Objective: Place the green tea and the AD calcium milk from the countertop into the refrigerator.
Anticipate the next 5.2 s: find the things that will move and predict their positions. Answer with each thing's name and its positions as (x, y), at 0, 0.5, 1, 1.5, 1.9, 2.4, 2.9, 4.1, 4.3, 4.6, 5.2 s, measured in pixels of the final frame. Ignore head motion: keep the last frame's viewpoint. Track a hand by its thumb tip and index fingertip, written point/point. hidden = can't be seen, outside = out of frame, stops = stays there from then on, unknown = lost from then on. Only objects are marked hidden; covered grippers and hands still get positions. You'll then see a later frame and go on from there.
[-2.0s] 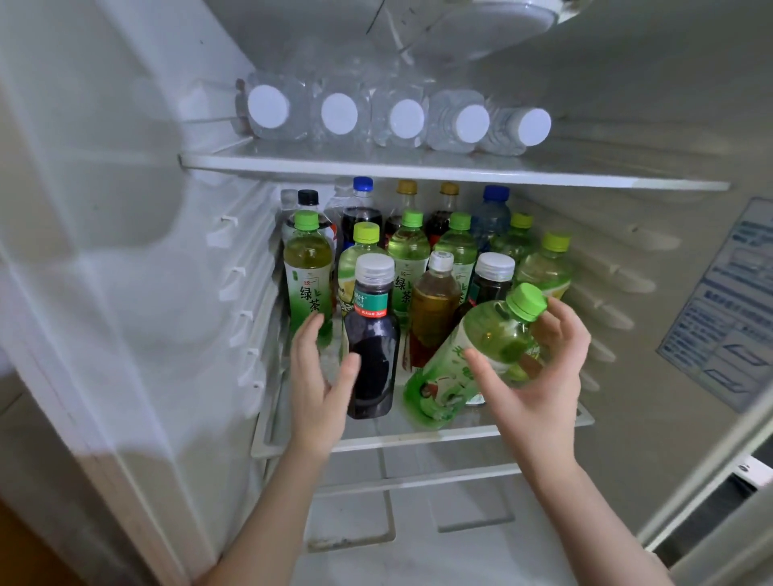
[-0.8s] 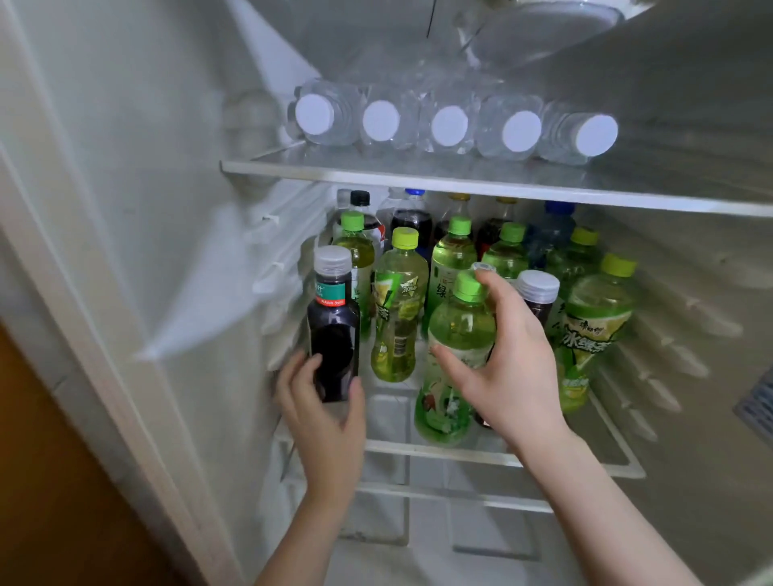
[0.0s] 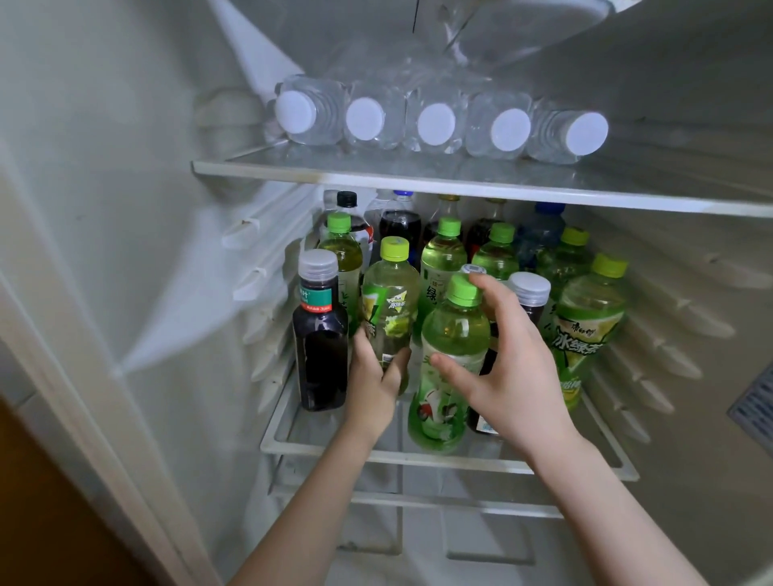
green tea bottle with green cap: (449, 362) (448, 369) (434, 357) (411, 333) (413, 337) (381, 319) (391, 314) (390, 289) stops
iced green tea bottle with yellow-green cap: (388, 308) (349, 360) (297, 341) (304, 327) stops
green tea bottle with green cap: (441, 263) (441, 263) (441, 263) (441, 263) (441, 263) (441, 263) (441, 263) (441, 263) (441, 263) (441, 263) (433, 283)
left hand: (407, 347)/(374, 319) (387, 395)/(342, 355) (331, 378)/(271, 350) (335, 369)/(281, 342) (333, 377)/(278, 349) stops
right hand: (431, 357)/(466, 273) (440, 332)/(469, 278) (421, 314)/(440, 262) (412, 286)/(430, 244) (380, 326)/(441, 279) (379, 307)/(372, 262) (363, 284)/(405, 241) (377, 268)/(398, 227) (379, 255)/(403, 207) (434, 205)/(437, 194) (428, 242)/(430, 231)

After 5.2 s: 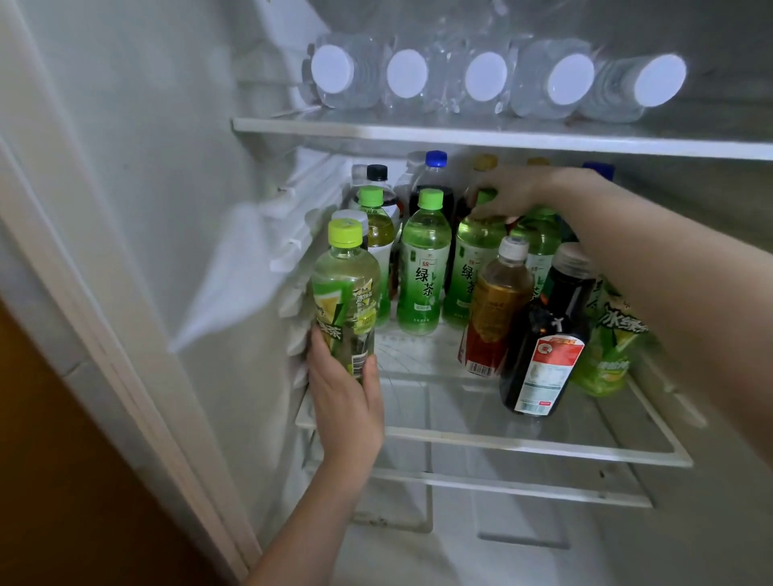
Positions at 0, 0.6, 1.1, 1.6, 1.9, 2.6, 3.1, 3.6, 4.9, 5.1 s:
green tea bottle with green cap: (475, 256) (483, 254) (541, 243) stops
green tea bottle with green cap: (540, 244) (540, 244) (540, 244) (549, 237) (555, 237) (581, 238) (655, 238) stops
iced green tea bottle with yellow-green cap: (612, 329) (612, 329) (612, 329) (612, 329) (612, 329) (612, 329) (612, 329) (612, 329) (642, 306) (640, 305)
left hand: (366, 356)/(312, 324) (368, 353)/(311, 323) (428, 382)/(397, 355) (484, 338)/(460, 304) (498, 350)/(470, 303) (497, 356)/(469, 303) (499, 358)/(473, 303) (500, 359)/(461, 304) stops
right hand: (466, 215)/(467, 204) (472, 216)/(466, 210) (519, 192)/(520, 163) (514, 217)/(527, 192) (522, 216)/(535, 196) (528, 219)/(544, 189) (611, 187)/(608, 193) (604, 209)/(623, 196) (602, 324)/(664, 287) (598, 322)/(653, 291)

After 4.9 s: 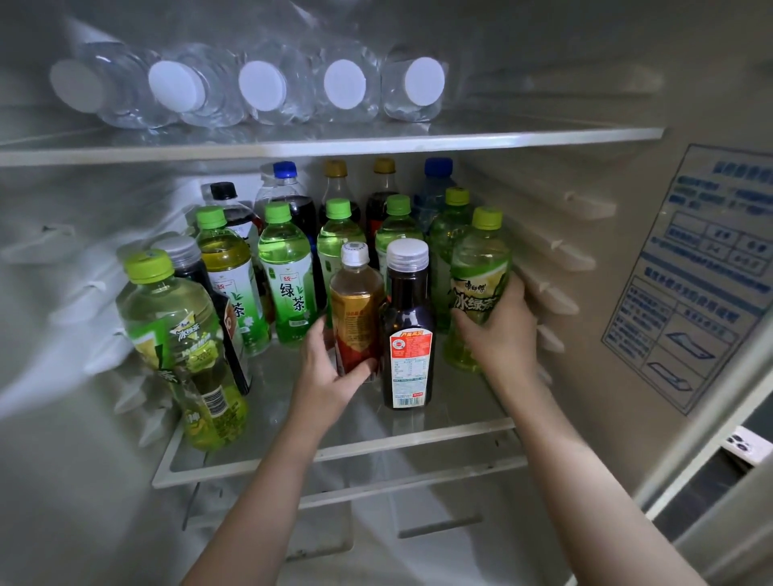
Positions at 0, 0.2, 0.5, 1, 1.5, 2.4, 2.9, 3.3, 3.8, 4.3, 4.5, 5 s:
iced green tea bottle with yellow-green cap: (182, 352) (182, 352) (182, 352) (182, 352) (182, 352) (182, 352) (182, 352) (182, 352) (182, 350) (183, 372) (288, 368) (395, 325)
iced green tea bottle with yellow-green cap: (477, 288) (475, 287) (475, 282) (471, 280) (473, 280) (493, 254) stops
amber energy drink bottle with white cap: (358, 312) (356, 313) (354, 313) (354, 313) (354, 312) (321, 324) (287, 332) (301, 347) (336, 346) stops
dark tea bottle with grey cap: (407, 330) (407, 330) (407, 330) (407, 330) (407, 330) (441, 343) (457, 338) (459, 335) (464, 335) (479, 332) (482, 330) (489, 328)
left hand: (375, 361)/(333, 315) (374, 364)/(333, 317) (372, 360)/(336, 321) (372, 359)/(334, 322) (378, 360)/(338, 322) (359, 360)/(304, 331) (331, 360)/(256, 341) (340, 380)/(267, 345) (237, 388)/(149, 372) (250, 404)/(163, 384) (344, 426)/(270, 379) (425, 381)/(356, 335)
right hand: (456, 309)/(500, 265) (454, 307)/(494, 270) (452, 305)/(494, 259) (442, 316)/(489, 287) (452, 319)/(496, 288) (423, 382)/(443, 338) (447, 382)/(462, 354) (429, 379)/(462, 346) (434, 375)/(470, 345) (446, 369)/(483, 339) (452, 366)/(494, 330) (461, 366)/(504, 328)

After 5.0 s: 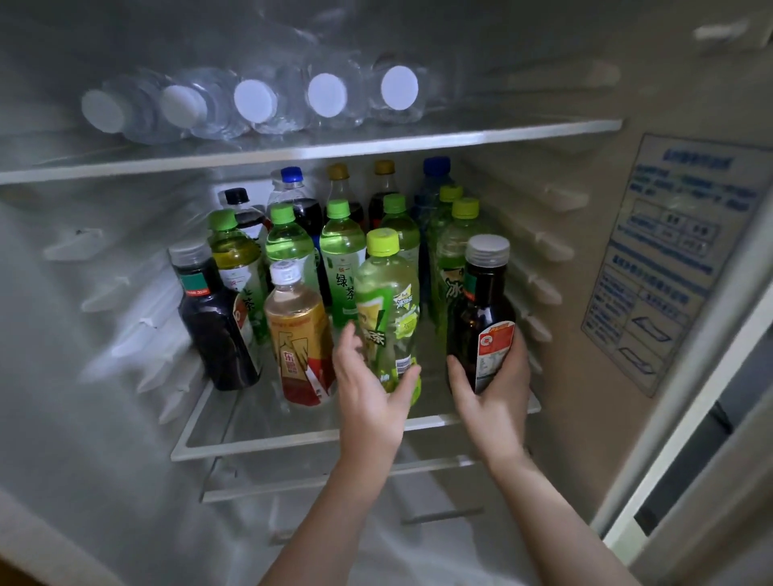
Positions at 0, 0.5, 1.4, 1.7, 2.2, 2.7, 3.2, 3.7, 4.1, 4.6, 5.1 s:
iced green tea bottle with yellow-green cap: (388, 317) (392, 320) (392, 320) (392, 320) (392, 320) (390, 314) (402, 285) (405, 278) (403, 277) stops
dark tea bottle with grey cap: (481, 320) (488, 323) (489, 318) (488, 319) (488, 318) (486, 317) (487, 318) (482, 316) (483, 315) (485, 317) (439, 321)
left hand: (415, 370)/(352, 326) (369, 180)/(371, 169) (399, 212)/(409, 190) (400, 213)/(410, 193) (393, 174)/(391, 166) (412, 369)/(381, 310) (425, 333)/(394, 298) (422, 333)/(390, 310) (420, 333)/(392, 317) (418, 330)/(375, 296) (332, 366)/(267, 333)
right hand: (449, 356)/(493, 320) (457, 364)/(499, 324) (456, 363)/(503, 317) (457, 364)/(501, 318) (457, 364)/(501, 320) (455, 363)/(500, 317) (458, 364)/(501, 320) (459, 363)/(498, 320) (458, 365)/(496, 320) (457, 364)/(498, 319) (429, 372)/(463, 320)

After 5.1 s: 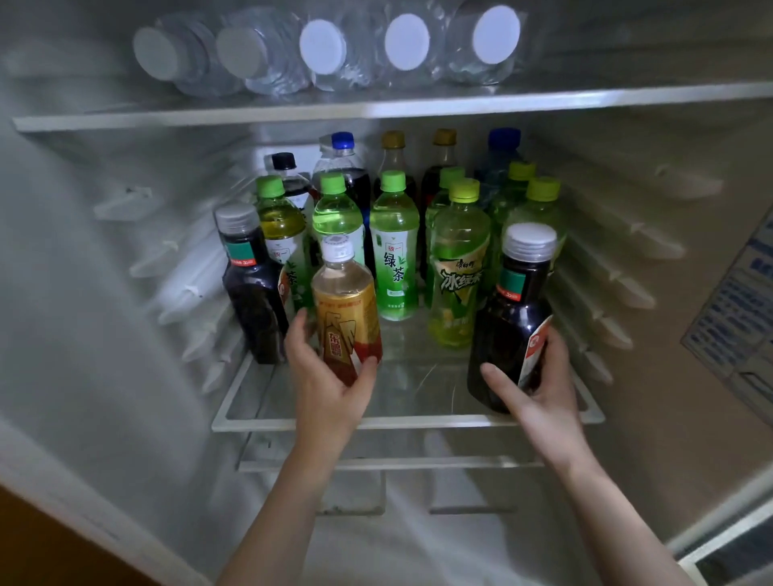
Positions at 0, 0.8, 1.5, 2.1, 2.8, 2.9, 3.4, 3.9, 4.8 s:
dark tea bottle with grey cap: (257, 292) (257, 292) (257, 292) (257, 292) (257, 292) (257, 292) (257, 292) (257, 292) (274, 293)
amber energy drink bottle with white cap: (345, 312) (246, 327) (242, 329) (243, 330) (240, 328) (241, 330) (285, 334) (376, 340) (373, 343)
dark tea bottle with grey cap: (511, 323) (332, 308) (283, 323) (315, 307) (338, 286) (340, 284) (287, 278) stops
left hand: (374, 355)/(308, 313) (299, 372)/(218, 335) (299, 372)/(227, 343) (299, 379)/(229, 346) (293, 374)/(225, 345) (293, 375)/(226, 346) (337, 385)/(268, 343) (413, 399)/(369, 338) (296, 330)/(240, 302)
right hand: (479, 370)/(521, 318) (382, 372)/(389, 318) (365, 352)/(402, 311) (363, 356)/(417, 310) (380, 332)/(428, 288) (378, 331)/(427, 287) (385, 325)/(389, 310) (396, 295)/(397, 284) (401, 299)/(401, 285)

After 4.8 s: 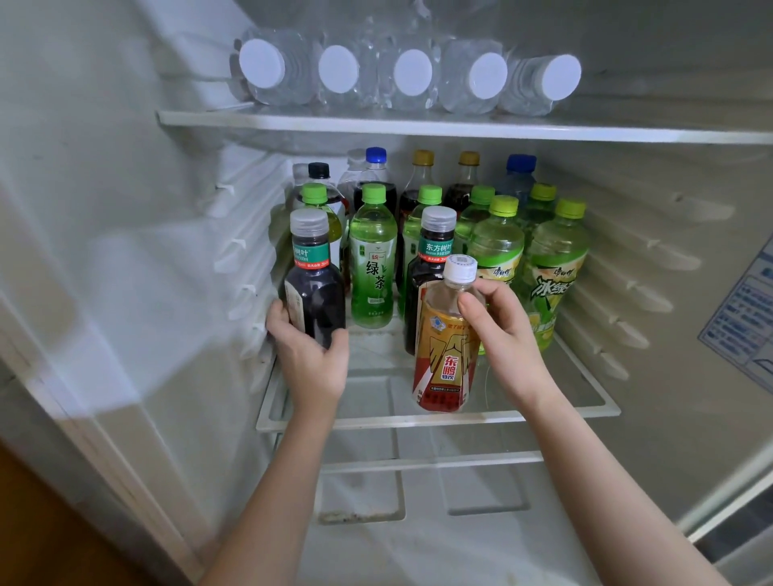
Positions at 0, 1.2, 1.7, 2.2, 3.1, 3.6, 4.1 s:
dark tea bottle with grey cap: (315, 296) (374, 290) stops
amber energy drink bottle with white cap: (448, 338) (447, 337) (450, 337) (450, 334) (312, 308) (313, 297) (313, 293)
left hand: (336, 332)/(280, 305) (386, 333)/(354, 290) (387, 330)/(351, 284) (471, 383)/(413, 324) (344, 353)/(276, 311) (340, 339)/(276, 295) (343, 336)/(279, 293)
right hand: (461, 300)/(454, 289) (459, 301)/(454, 288) (463, 300)/(458, 287) (523, 315)/(496, 315) (468, 370)/(463, 363) stops

